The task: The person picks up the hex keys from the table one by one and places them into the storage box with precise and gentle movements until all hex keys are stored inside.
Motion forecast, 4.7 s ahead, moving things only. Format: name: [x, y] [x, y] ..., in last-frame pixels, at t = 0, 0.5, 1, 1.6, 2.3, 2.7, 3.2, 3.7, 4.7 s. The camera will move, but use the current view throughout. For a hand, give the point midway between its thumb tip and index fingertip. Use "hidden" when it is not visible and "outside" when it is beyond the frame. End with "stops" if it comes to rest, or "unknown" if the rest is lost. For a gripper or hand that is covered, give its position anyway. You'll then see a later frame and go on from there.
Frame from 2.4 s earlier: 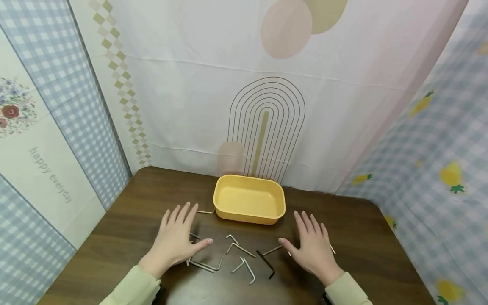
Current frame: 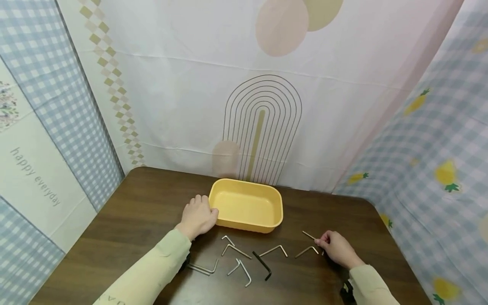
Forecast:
thin brass-toned hex key: [313, 237] [307, 231] [292, 215] [261, 205] [247, 211] stops
right hand: [321, 243] [313, 233] [299, 220] [270, 209] [255, 212] [257, 209] [270, 205] [302, 232] [308, 248]

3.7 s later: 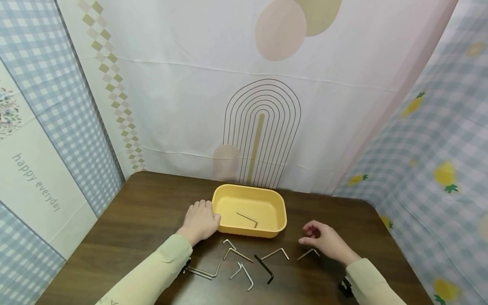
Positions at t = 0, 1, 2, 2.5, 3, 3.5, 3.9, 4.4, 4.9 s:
thin brass-toned hex key: [309, 252] [304, 250] [297, 224] [272, 208] [254, 207] [252, 212] [250, 214] stops
right hand: [303, 235] [309, 250] [303, 228] [279, 213] [261, 212] [259, 216] [259, 216] [259, 214] [268, 209]

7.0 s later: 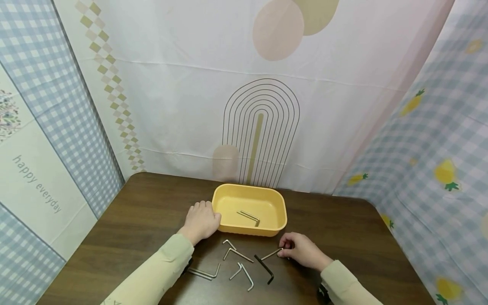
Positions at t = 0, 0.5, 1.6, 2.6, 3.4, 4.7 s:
long metal hex key: [274, 252] [276, 254] [280, 240] [257, 207] [250, 208] [252, 213]
right hand: [281, 250] [283, 251] [287, 239] [265, 209] [258, 211] [257, 201]

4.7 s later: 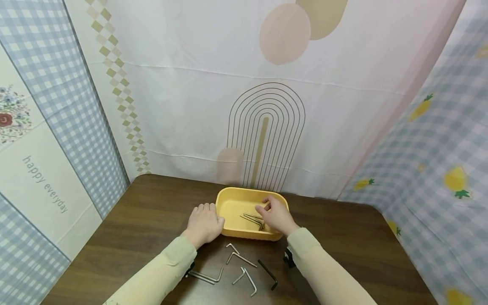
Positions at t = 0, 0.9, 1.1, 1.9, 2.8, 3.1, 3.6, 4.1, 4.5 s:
black hex key: [269, 273] [269, 273] [269, 273] [269, 273] [266, 267] [265, 268] [265, 267] [269, 256] [271, 232]
right hand: [261, 205] [272, 218] [274, 226] [270, 262] [272, 271] [272, 269] [272, 267] [275, 258] [276, 236]

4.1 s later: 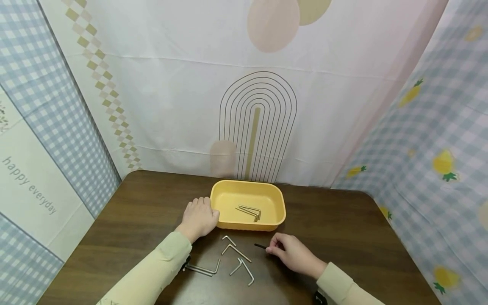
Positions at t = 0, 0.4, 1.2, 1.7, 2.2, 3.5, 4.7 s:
black hex key: [265, 247] [267, 224] [257, 201] [252, 200] [249, 205] [248, 209] [248, 209]
right hand: [271, 249] [272, 227] [260, 204] [256, 203] [254, 207] [255, 203] [252, 249]

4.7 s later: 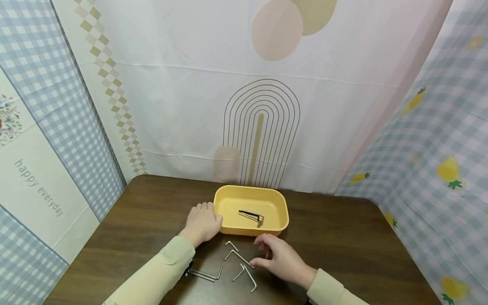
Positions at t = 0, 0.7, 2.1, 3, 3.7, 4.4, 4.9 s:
silver hex key: [250, 276] [250, 276] [261, 270] [262, 236] [255, 208] [255, 210] [252, 211]
right hand: [255, 253] [256, 271] [268, 268] [268, 238] [260, 210] stops

